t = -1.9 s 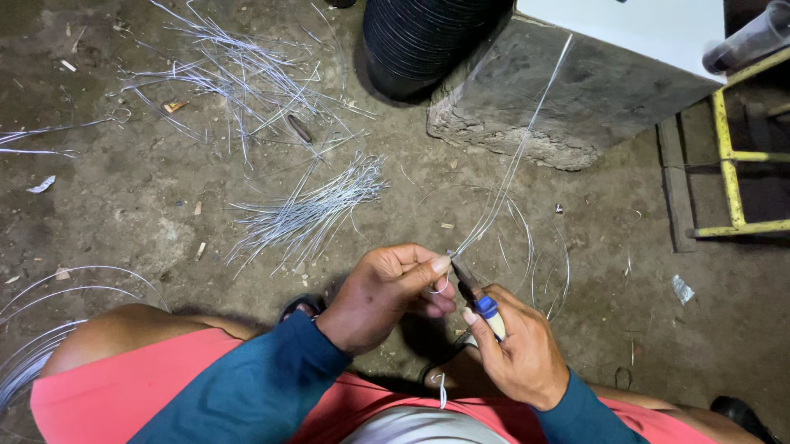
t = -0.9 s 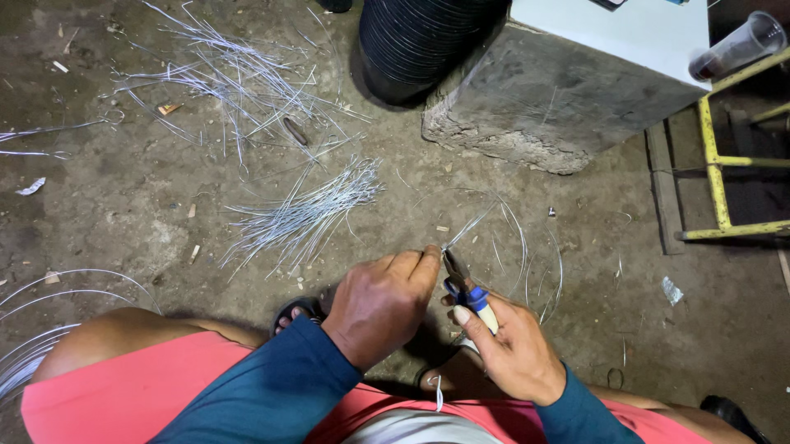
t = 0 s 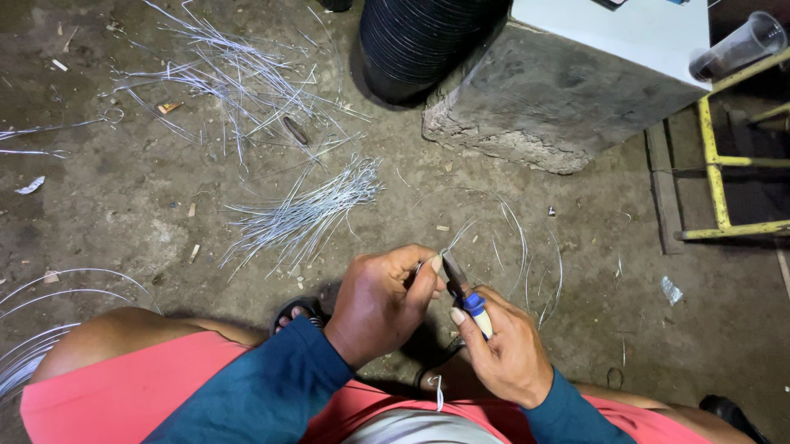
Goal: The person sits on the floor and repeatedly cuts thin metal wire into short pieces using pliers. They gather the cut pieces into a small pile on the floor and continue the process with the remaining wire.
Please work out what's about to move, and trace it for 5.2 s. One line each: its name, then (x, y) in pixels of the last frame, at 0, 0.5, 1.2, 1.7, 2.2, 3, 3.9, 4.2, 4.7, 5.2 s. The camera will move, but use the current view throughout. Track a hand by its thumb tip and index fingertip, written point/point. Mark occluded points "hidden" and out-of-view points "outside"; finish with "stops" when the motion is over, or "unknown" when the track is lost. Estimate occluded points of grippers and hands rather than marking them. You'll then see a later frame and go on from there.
blue and cream handled pliers: (467, 296) (468, 297) (470, 299) (469, 302) (470, 321) (471, 329) (477, 302) stops
twisted wire bundle with loop: (460, 236) (477, 221) (501, 220) (500, 219) (508, 230) (484, 260) (491, 216) (482, 226) (470, 223) (505, 216)
left hand: (438, 266)/(440, 270) (437, 262)/(447, 267) (438, 265)/(448, 273) (436, 263)/(449, 273) (429, 260)/(432, 283) (433, 279)/(425, 298) (435, 274)/(442, 257) (437, 273)/(438, 258) (440, 269)/(447, 283) (442, 279)/(445, 287)
right hand: (457, 314)/(459, 308) (461, 321)/(450, 292) (459, 320)/(448, 302) (455, 322)/(448, 303) (483, 343)/(457, 349) (481, 346)/(470, 374) (471, 321)/(475, 309) (470, 320)/(485, 321) (465, 323)/(470, 308) (467, 327)/(470, 320)

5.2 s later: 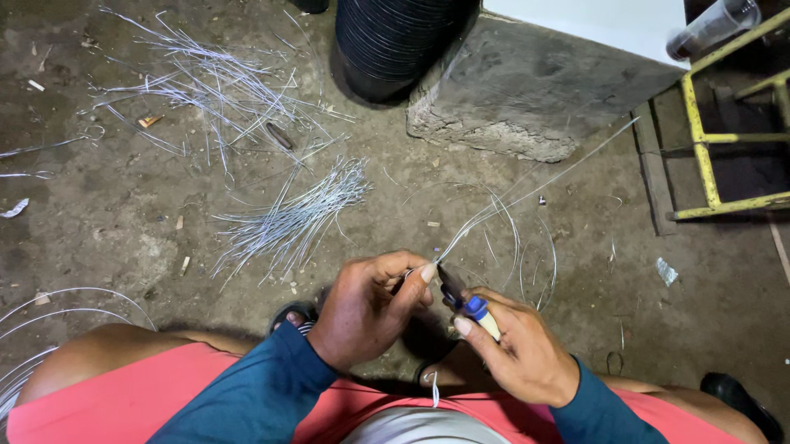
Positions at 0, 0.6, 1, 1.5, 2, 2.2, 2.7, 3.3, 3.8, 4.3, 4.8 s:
twisted wire bundle with loop: (491, 210) (475, 220) (472, 211) (500, 208) (505, 218) (512, 216) (513, 222) (527, 227) (532, 215) (529, 206) (539, 190)
left hand: (430, 278)/(435, 285) (427, 270)/(442, 280) (427, 266)/(442, 278) (426, 265)/(438, 284) (425, 267)/(437, 281) (424, 267)/(436, 283) (422, 272)/(436, 283) (432, 281)/(443, 292) (430, 284)/(438, 254) (426, 274)/(428, 259) (430, 263)/(438, 262)
right hand: (460, 324)/(463, 317) (461, 319)/(464, 306) (463, 321)/(459, 298) (459, 323)/(464, 314) (461, 319)/(469, 313) (460, 319)/(461, 305) (461, 319)/(465, 303) (463, 317)/(469, 305) (466, 309)/(469, 298) stops

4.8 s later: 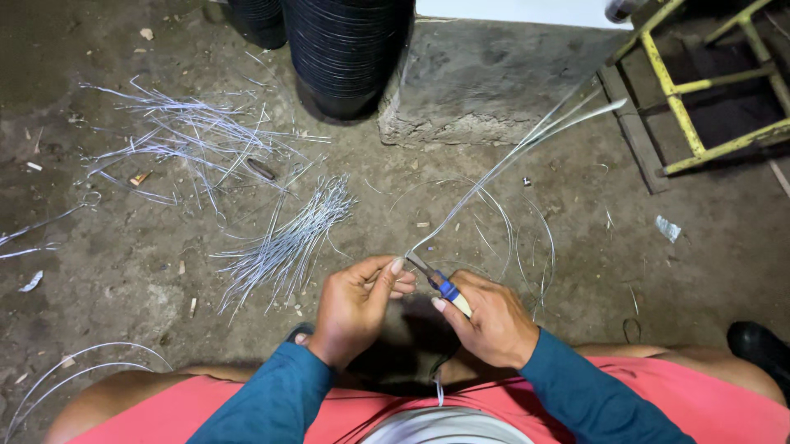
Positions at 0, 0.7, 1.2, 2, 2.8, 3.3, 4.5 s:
blue and cream handled pliers: (443, 285) (451, 252) (454, 262) (436, 306) (448, 270) (442, 271) (450, 325)
twisted wire bundle with loop: (488, 179) (444, 170) (388, 208) (305, 223) (399, 232) (412, 241) (305, 189)
left hand: (397, 269)/(408, 265) (422, 263)/(434, 259) (422, 270)/(430, 273) (284, 200)/(297, 194) (392, 244)/(391, 237) (401, 257)/(399, 250) (307, 203)/(310, 206)
right hand: (438, 305)/(446, 297) (434, 274)/(430, 277) (439, 293)/(437, 295) (427, 340)/(430, 341) (447, 294)/(445, 273) (439, 292)/(442, 280) (460, 342)/(471, 337)

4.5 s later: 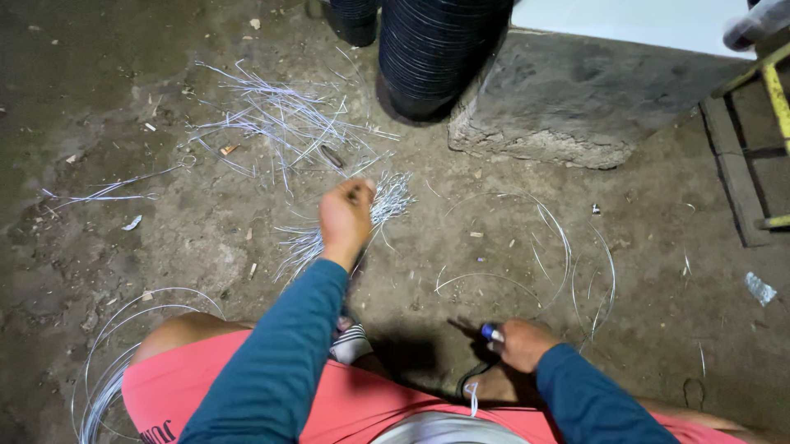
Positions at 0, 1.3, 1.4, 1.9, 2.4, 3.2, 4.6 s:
blue and cream handled pliers: (485, 332) (466, 347) stops
looped wire piece: hidden hidden hidden (359, 124) (302, 73) (377, 150) (391, 177)
single wire strand: hidden hidden hidden hidden (496, 235) (486, 186) (418, 200)
left hand: (367, 186)/(369, 189) (366, 183)/(372, 174) (365, 179)/(368, 176) (357, 131)/(358, 125) (302, 83)/(306, 76) (374, 163)/(394, 162) (415, 215)/(417, 193)
right hand: (493, 350)/(506, 348) (478, 337)/(477, 324) (494, 302)/(496, 285) (521, 300)/(516, 288) (525, 253)/(526, 250) (532, 245)/(535, 240) (451, 252)/(456, 247)

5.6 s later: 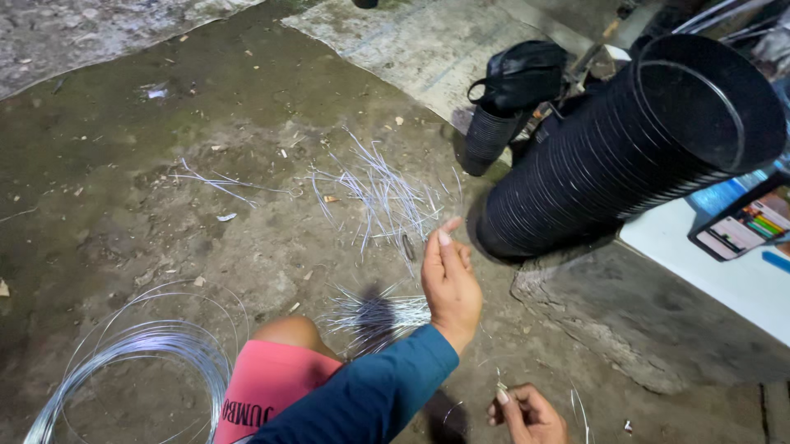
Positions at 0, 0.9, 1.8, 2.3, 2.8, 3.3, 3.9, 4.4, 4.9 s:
looped wire piece: (459, 277) (463, 282) (463, 304) (475, 321) (524, 328) (543, 396) (551, 400) (552, 399) (558, 379)
single wire strand: (497, 370) (478, 324) (496, 351) (496, 347) (542, 348) (543, 396) (551, 400) (552, 399) (558, 379)
left hand: (444, 235)/(463, 221) (441, 222)/(462, 218) (420, 220)/(436, 218) (424, 222)/(438, 221) (493, 328)/(483, 330) (528, 396)/(519, 402) (542, 402)/(555, 397) (541, 403)/(552, 396) (541, 380)/(545, 373)
right hand: (503, 394)/(501, 400) (515, 398)/(512, 404) (510, 382)/(502, 368) (518, 379)/(514, 375) (567, 376)/(563, 375) (560, 405)/(557, 403) (556, 412)/(550, 416) (560, 405)/(547, 411) (602, 401)/(595, 390)

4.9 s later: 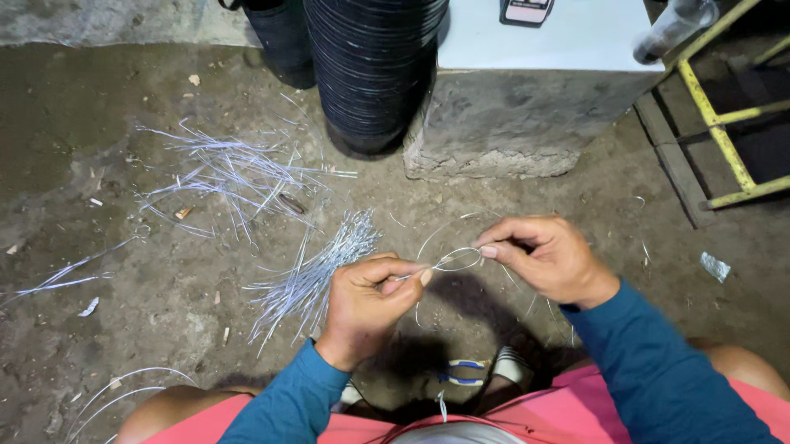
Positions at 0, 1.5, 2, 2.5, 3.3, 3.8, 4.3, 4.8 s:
looped wire piece: (442, 263) (430, 288) (432, 290) (431, 291) (421, 277) (425, 271) (420, 271) (458, 287)
single wire strand: (442, 263) (423, 297) (426, 302) (426, 298) (423, 293) (426, 291) (424, 285) (468, 290)
left hand: (422, 279)/(424, 270) (422, 295)/(423, 290) (423, 301)/(423, 297) (425, 301)/(425, 297) (412, 282)/(410, 277) (414, 278)/(415, 275) (415, 270)/(420, 269) (439, 312)/(444, 296)
right hand: (490, 252)/(481, 245) (431, 287)/(426, 288) (432, 294)/(427, 295) (429, 283)/(421, 287) (435, 306)/(431, 313) (437, 306)/(438, 307) (439, 306)/(433, 299) (480, 259)/(471, 263)

